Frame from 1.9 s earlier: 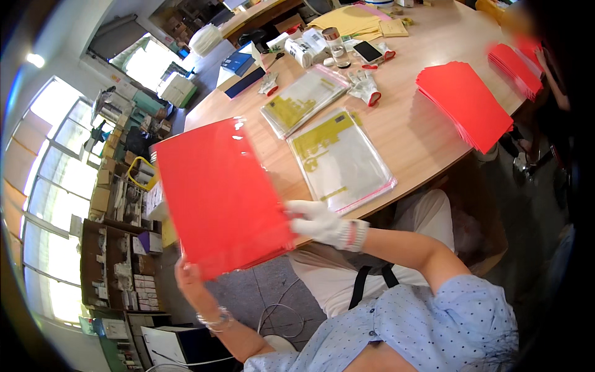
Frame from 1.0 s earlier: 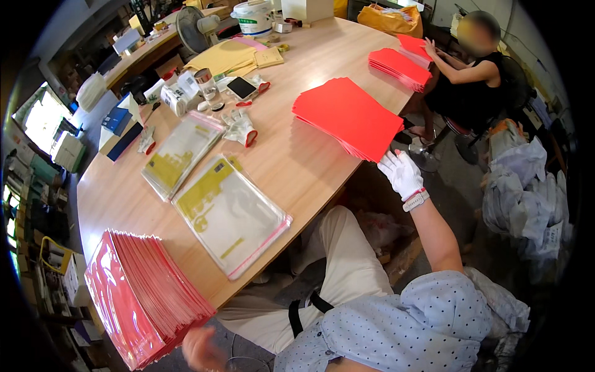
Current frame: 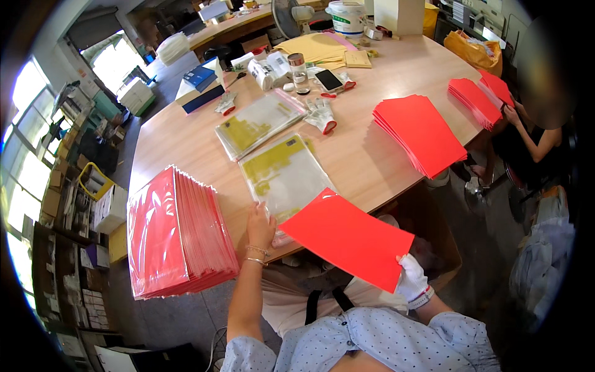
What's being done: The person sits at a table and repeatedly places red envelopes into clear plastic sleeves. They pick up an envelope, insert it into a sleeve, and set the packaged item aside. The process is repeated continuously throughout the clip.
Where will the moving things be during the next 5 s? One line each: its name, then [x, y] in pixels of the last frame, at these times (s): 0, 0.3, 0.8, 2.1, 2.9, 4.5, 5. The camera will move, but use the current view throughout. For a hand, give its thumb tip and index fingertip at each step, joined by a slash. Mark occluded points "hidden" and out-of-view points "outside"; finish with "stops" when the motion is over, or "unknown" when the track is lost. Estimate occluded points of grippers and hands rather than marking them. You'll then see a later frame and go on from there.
red envelope: [349, 238] [350, 236] [338, 232] [310, 200] [308, 205] [154, 233] [154, 233]
red envelope: [423, 132] [423, 132] [423, 132] [423, 132] [423, 132] [423, 132] [423, 159]
clear plastic sleeve: [286, 186] [283, 186] [284, 187] [308, 198] [309, 204] [154, 233] [154, 233]
left hand: [271, 210]/[266, 206] [278, 214]/[279, 215] [292, 216]/[284, 212] [300, 262]/[311, 257] [299, 267]/[294, 264] [213, 303]/[212, 299] [295, 223]/[293, 217]
right hand: [400, 256]/[391, 249] [399, 259]/[394, 255] [383, 259]/[380, 259] [310, 267]/[312, 264] [365, 231]/[364, 227] [408, 191]/[409, 178] [426, 212]/[429, 202]

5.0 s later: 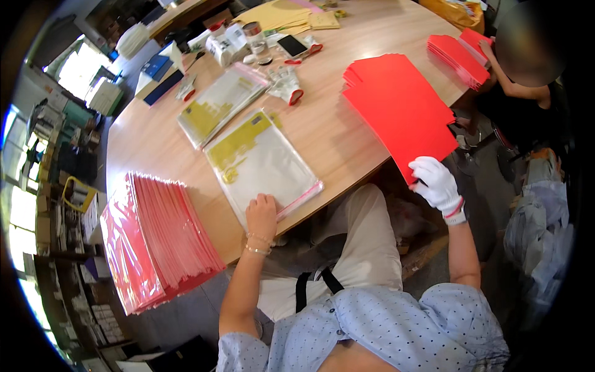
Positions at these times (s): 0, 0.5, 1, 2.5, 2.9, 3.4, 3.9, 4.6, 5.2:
red envelope: [407, 126] [385, 147] [329, 216] [291, 181] [295, 182] [290, 185] [292, 189] [126, 244] [129, 243]
clear plastic sleeve: [261, 169] [264, 168] [257, 166] [288, 180] [295, 182] [290, 185] [292, 189] [126, 245] [129, 243]
left hand: [272, 206]/[270, 200] [264, 189]/[264, 187] [253, 198]/[254, 198] [289, 244]/[299, 237] [284, 245]/[300, 244] [286, 249]/[280, 248] [270, 238]/[276, 236] [123, 298]/[117, 287] [155, 333]/[140, 323]
right hand: [415, 185]/[418, 174] [433, 177]/[429, 163] [384, 235]/[378, 230] [297, 249]/[298, 246] [455, 188]/[458, 189] [354, 210]/[349, 206] [346, 203]/[344, 196] [158, 268]/[152, 260] [417, 146]/[418, 129]

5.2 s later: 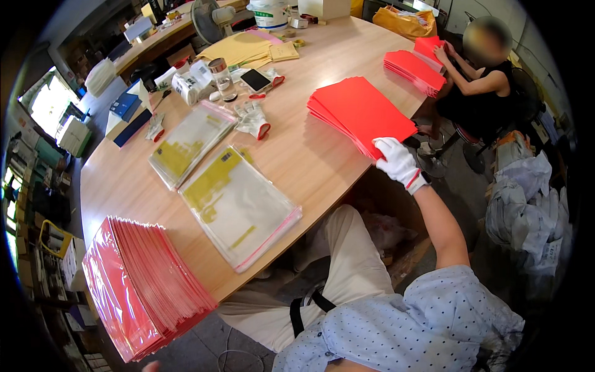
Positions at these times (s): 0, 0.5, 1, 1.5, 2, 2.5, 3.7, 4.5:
red envelope: [365, 113] [369, 139] [335, 207] [304, 237] [294, 240] [295, 246] [259, 214] [262, 218]
clear plastic sleeve: [240, 207] [233, 205] [228, 206] [226, 202] [225, 203] [245, 205] [258, 212] [262, 218]
left hand: outside [242, 243]/[235, 230] [230, 229]/[228, 224] [233, 236]/[232, 236] [248, 235]/[242, 232] [298, 256]/[293, 248] [293, 263]/[285, 254] [265, 284]/[268, 281]
right hand: [378, 160]/[377, 144] [389, 188]/[393, 179] [395, 198]/[384, 187] [364, 240]/[358, 237] [351, 247]/[345, 246] [355, 252]/[350, 254] [312, 240]/[308, 243] [386, 227]/[386, 226]

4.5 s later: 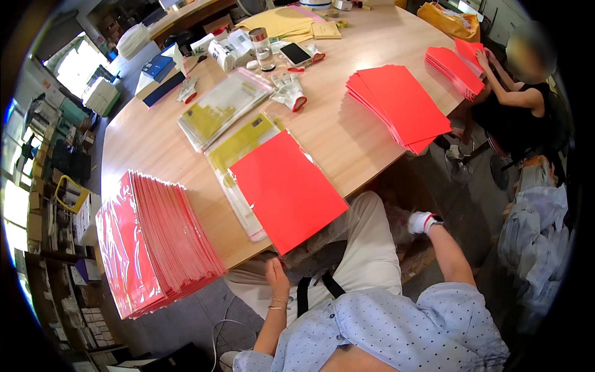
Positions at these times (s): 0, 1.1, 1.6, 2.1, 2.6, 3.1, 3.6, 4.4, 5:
red envelope: [288, 191] [205, 219] [124, 241] [126, 247] stops
red envelope: [403, 103] [403, 103] [403, 103] [403, 100] [414, 131] [350, 215] [336, 216] [297, 183] [293, 185]
clear plastic sleeve: [288, 191] [205, 219] [124, 241] [126, 247] stops
clear plastic sleeve: hidden [266, 177] [266, 177] [266, 177] [270, 170] [258, 173] [253, 168] [288, 175] [293, 186]
left hand: [279, 257]/[283, 255] [198, 289]/[192, 281] [117, 300]/[109, 289] [238, 278]/[234, 272] [279, 207]/[275, 200] [263, 193]/[262, 188] [258, 204]/[261, 201] [334, 236]/[335, 233] [286, 250]/[297, 244]
right hand: [407, 224]/[407, 222] [286, 243]/[271, 235] [180, 269]/[169, 264] [407, 139]/[407, 129] [438, 181]/[441, 176] [412, 209]/[401, 197] [388, 228]/[383, 226] [344, 213]/[339, 214] [297, 260]/[298, 257]

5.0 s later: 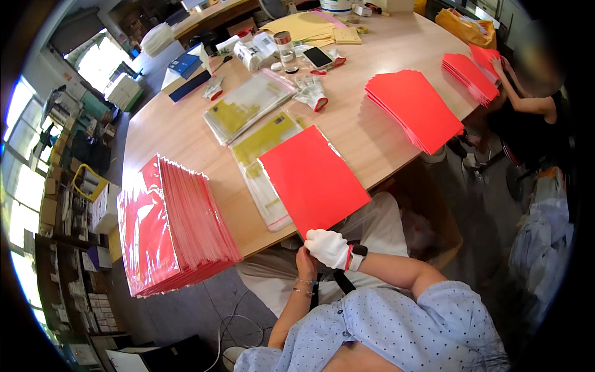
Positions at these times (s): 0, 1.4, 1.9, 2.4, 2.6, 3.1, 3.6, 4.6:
red envelope: [312, 180] [309, 190] [138, 229] [145, 228] stops
red envelope: [416, 108] [416, 108] [416, 108] [416, 108] [416, 108] [423, 106] [356, 209] [327, 199]
clear plastic sleeve: [312, 180] [309, 190] [138, 229] [145, 228] stops
clear plastic sleeve: hidden hidden [286, 169] [286, 169] [286, 169] [286, 165] [277, 165] [316, 181]
left hand: [302, 243]/[314, 238] [288, 235]/[288, 233] [124, 284]/[122, 274] [148, 329]/[135, 315] [238, 279]/[233, 269] [285, 202]/[281, 196] [274, 193]/[267, 188] [353, 243]/[351, 234]
right hand: [312, 252]/[313, 249] [361, 212]/[354, 201] [173, 255]/[172, 254] [407, 175]/[403, 176] [451, 154]/[444, 152] [452, 123]/[447, 122] [406, 222]/[396, 216] [362, 231]/[357, 232]

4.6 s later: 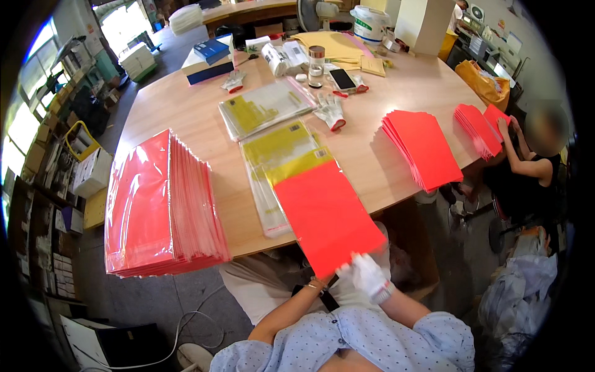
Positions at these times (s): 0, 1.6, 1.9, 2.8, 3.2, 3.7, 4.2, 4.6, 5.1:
red envelope: [327, 217] [318, 200] [315, 202] [143, 198] [139, 202] stops
red envelope: [426, 147] [426, 147] [426, 147] [426, 147] [430, 149] [427, 164] [424, 171] [356, 228] [354, 226]
clear plastic sleeve: [318, 197] [318, 200] [315, 202] [143, 198] [139, 202] stops
clear plastic sleeve: hidden hidden hidden [302, 178] [302, 178] [299, 171] [292, 175] [290, 169] [288, 168]
left hand: [339, 264]/[339, 255] [294, 255]/[288, 255] [279, 244]/[283, 247] [104, 255]/[100, 242] [151, 316]/[152, 294] [297, 216]/[292, 201] [283, 200]/[281, 198] [281, 200]/[277, 197] [287, 205]/[283, 194]
right hand: [355, 253]/[350, 254] [364, 230]/[365, 228] [358, 224]/[361, 222] [220, 235]/[207, 232] [424, 189]/[428, 174] [424, 211]/[427, 202] [447, 205]/[445, 198] [402, 251]/[397, 242] [394, 254]/[392, 249]

